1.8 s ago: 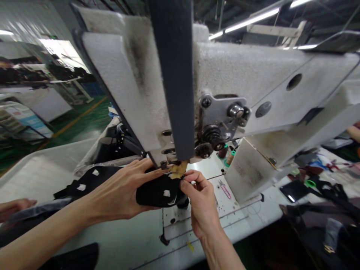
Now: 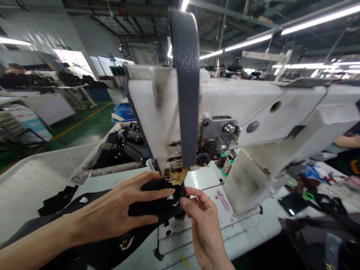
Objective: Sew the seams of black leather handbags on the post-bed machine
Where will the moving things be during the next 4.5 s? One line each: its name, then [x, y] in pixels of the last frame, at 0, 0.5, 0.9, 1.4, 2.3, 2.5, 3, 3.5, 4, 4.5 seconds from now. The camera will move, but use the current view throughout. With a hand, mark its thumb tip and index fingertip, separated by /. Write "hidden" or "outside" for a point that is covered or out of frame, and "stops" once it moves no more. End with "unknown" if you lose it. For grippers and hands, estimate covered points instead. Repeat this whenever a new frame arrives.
black leather handbag: [110, 221] [108, 219] [110, 216] [111, 226] [111, 227] [115, 224] [118, 215] [118, 216] [148, 203] [139, 221]
left hand: [154, 215]/[171, 192] [158, 212]/[174, 191] [160, 208]/[175, 186] [157, 207]/[171, 179] [160, 208]/[176, 186] [157, 210]/[174, 188] [156, 207]/[176, 191] [156, 205]/[176, 192] [157, 204]/[166, 184] [168, 216]/[175, 182]
right hand: [182, 199]/[185, 191] [183, 198]/[180, 192] [183, 193]/[180, 189] [184, 189]/[186, 178] [177, 190]/[186, 181] [179, 195]/[187, 181] [180, 192]/[187, 183] [181, 200]/[188, 190] [189, 197]/[179, 189] [188, 197]/[178, 193]

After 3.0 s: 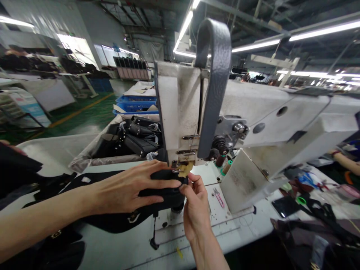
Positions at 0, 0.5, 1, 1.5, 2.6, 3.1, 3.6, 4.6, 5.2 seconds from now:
black leather handbag: [124, 201] [124, 201] [152, 193] [142, 208] [141, 208] [139, 207] [137, 204] [131, 202] [120, 188]
left hand: [158, 198]/[178, 184] [158, 196]/[178, 184] [158, 195]/[169, 177] [170, 206]/[177, 175] [173, 190]/[176, 185] [172, 189]/[173, 183] [173, 194]/[173, 183] [173, 182]/[175, 168] unknown
right hand: [182, 184]/[189, 177] [183, 192]/[189, 184] [191, 190]/[181, 182] [189, 190]/[180, 185] [192, 194]/[181, 187] [185, 190]/[182, 190] [186, 191]/[183, 189] [181, 187]/[189, 185] [182, 185]/[189, 188]

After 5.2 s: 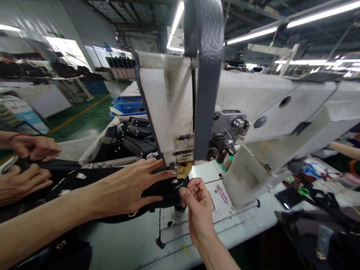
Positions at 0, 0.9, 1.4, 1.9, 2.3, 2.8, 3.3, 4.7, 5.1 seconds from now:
black leather handbag: [118, 194] [123, 197] [125, 200] [124, 195] [124, 196] [124, 194] [123, 197] [118, 209] [114, 210]
right hand: [183, 186]/[190, 188] [179, 185]/[190, 189] [178, 187]/[189, 190] [183, 184]/[189, 188] [181, 183]/[189, 189] [184, 180]/[190, 186] [184, 186]/[189, 186] [184, 189]/[181, 182] [184, 189]/[180, 186]

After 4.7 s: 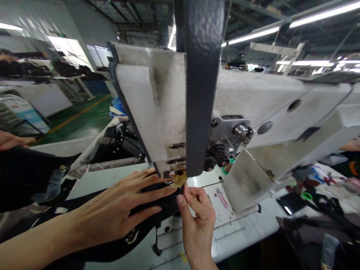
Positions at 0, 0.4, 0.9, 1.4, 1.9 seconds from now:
black leather handbag: [107, 221] [102, 223] [103, 224] [119, 232] [141, 234]

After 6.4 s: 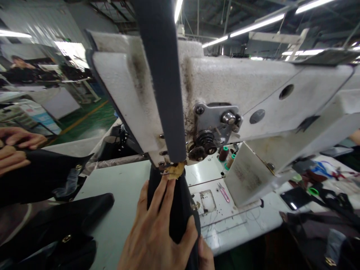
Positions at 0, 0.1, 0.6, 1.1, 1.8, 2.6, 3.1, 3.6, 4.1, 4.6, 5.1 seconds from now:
black leather handbag: [174, 221] [176, 222] [176, 215] [175, 209] [171, 204] [174, 192] [175, 185] [175, 181] [175, 183] [164, 192] [160, 191]
left hand: [185, 218]/[173, 179] [185, 212]/[173, 176] [185, 197]/[176, 173] [185, 186]/[178, 171] [190, 193]/[182, 170] [186, 206]/[176, 178] [180, 196]/[180, 170] [177, 189]/[184, 183] [181, 175]/[185, 174] [162, 188]/[169, 179] [160, 189]/[167, 181]
right hand: [200, 239]/[184, 222] [199, 236]/[183, 219] [194, 222]/[182, 218] [191, 208]/[177, 207] [194, 199]/[180, 197] [194, 202]/[179, 198] [191, 194]/[177, 190] [191, 188]/[179, 185] [194, 189]/[194, 192] [174, 195]/[188, 181] [170, 190]/[183, 179]

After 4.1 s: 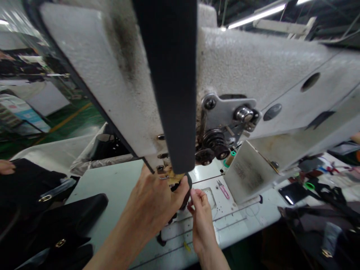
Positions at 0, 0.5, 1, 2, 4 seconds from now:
black leather handbag: [174, 184] [163, 195] [159, 195] [164, 196] [163, 188]
left hand: [181, 176]/[185, 175] [161, 192]/[168, 181] [159, 193]/[166, 183] [148, 203]/[170, 196] [156, 181]/[169, 170]
right hand: [194, 189]/[194, 191] [174, 198]/[189, 182] [169, 192]/[183, 180] [175, 190]/[185, 186] [167, 186]/[182, 178]

